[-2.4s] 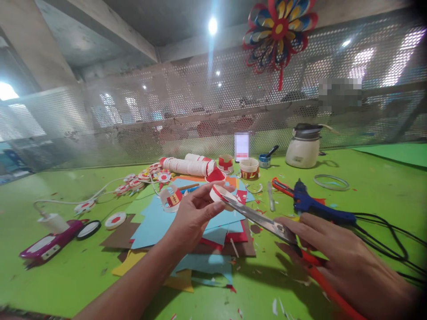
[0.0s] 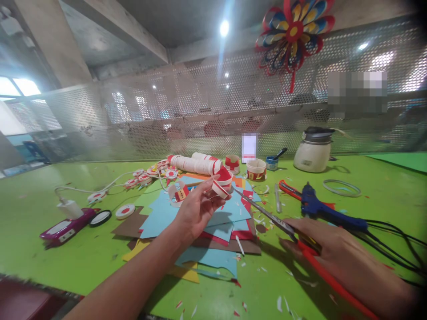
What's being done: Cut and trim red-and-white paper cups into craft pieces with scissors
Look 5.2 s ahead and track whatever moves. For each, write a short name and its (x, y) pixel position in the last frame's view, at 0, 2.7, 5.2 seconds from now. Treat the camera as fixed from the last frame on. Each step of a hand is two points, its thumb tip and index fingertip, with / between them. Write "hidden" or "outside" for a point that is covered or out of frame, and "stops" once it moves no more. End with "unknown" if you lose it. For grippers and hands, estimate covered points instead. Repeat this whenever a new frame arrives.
red-and-white paper cup base: (222, 188) (233, 197) (234, 197)
left hand: (214, 182)/(222, 177) (236, 199)/(237, 181) (235, 198)/(236, 182)
right hand: (288, 239)/(275, 230) (303, 249)/(281, 225) unknown

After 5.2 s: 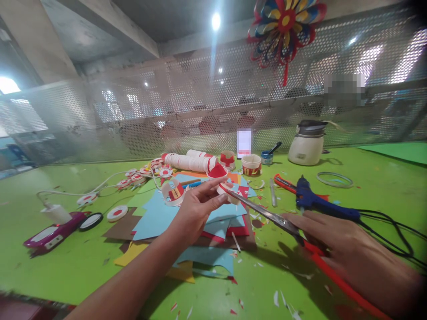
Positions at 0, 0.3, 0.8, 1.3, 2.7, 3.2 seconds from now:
left hand: (229, 195)/(230, 178) (229, 195)/(230, 178) (229, 196)/(229, 180) (229, 196)/(229, 180) (234, 200)/(231, 180) (235, 201)/(230, 181)

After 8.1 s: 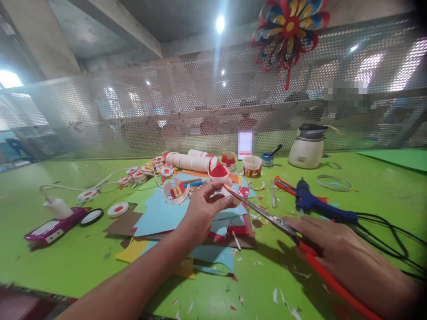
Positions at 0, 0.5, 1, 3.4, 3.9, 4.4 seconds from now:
left hand: (235, 197)/(232, 184) (236, 198)/(231, 185) (237, 199)/(232, 184) (234, 196)/(225, 178) (235, 195)/(233, 185) (236, 196)/(233, 184)

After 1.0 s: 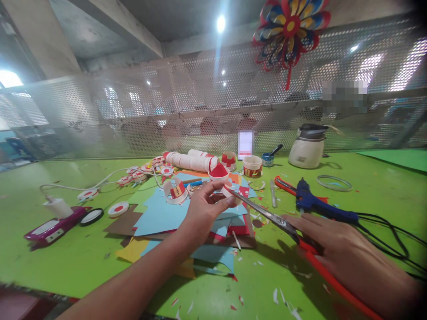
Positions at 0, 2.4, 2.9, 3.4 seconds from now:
left hand: (237, 199)/(232, 184) (234, 196)/(226, 178) (235, 195)/(233, 184) (236, 196)/(233, 184)

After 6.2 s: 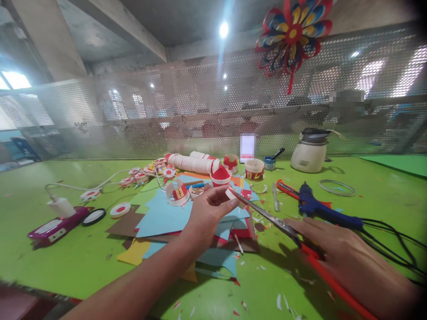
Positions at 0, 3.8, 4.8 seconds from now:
red-handled scissors: (298, 239) (393, 221) (297, 207)
red-and-white paper cup base: (233, 196) (223, 213) (222, 223)
left hand: (240, 200)/(237, 188) (228, 223)/(227, 204) (235, 233)/(221, 222)
right hand: (297, 246)/(277, 228) (361, 213)/(359, 210) (295, 208)/(294, 193)

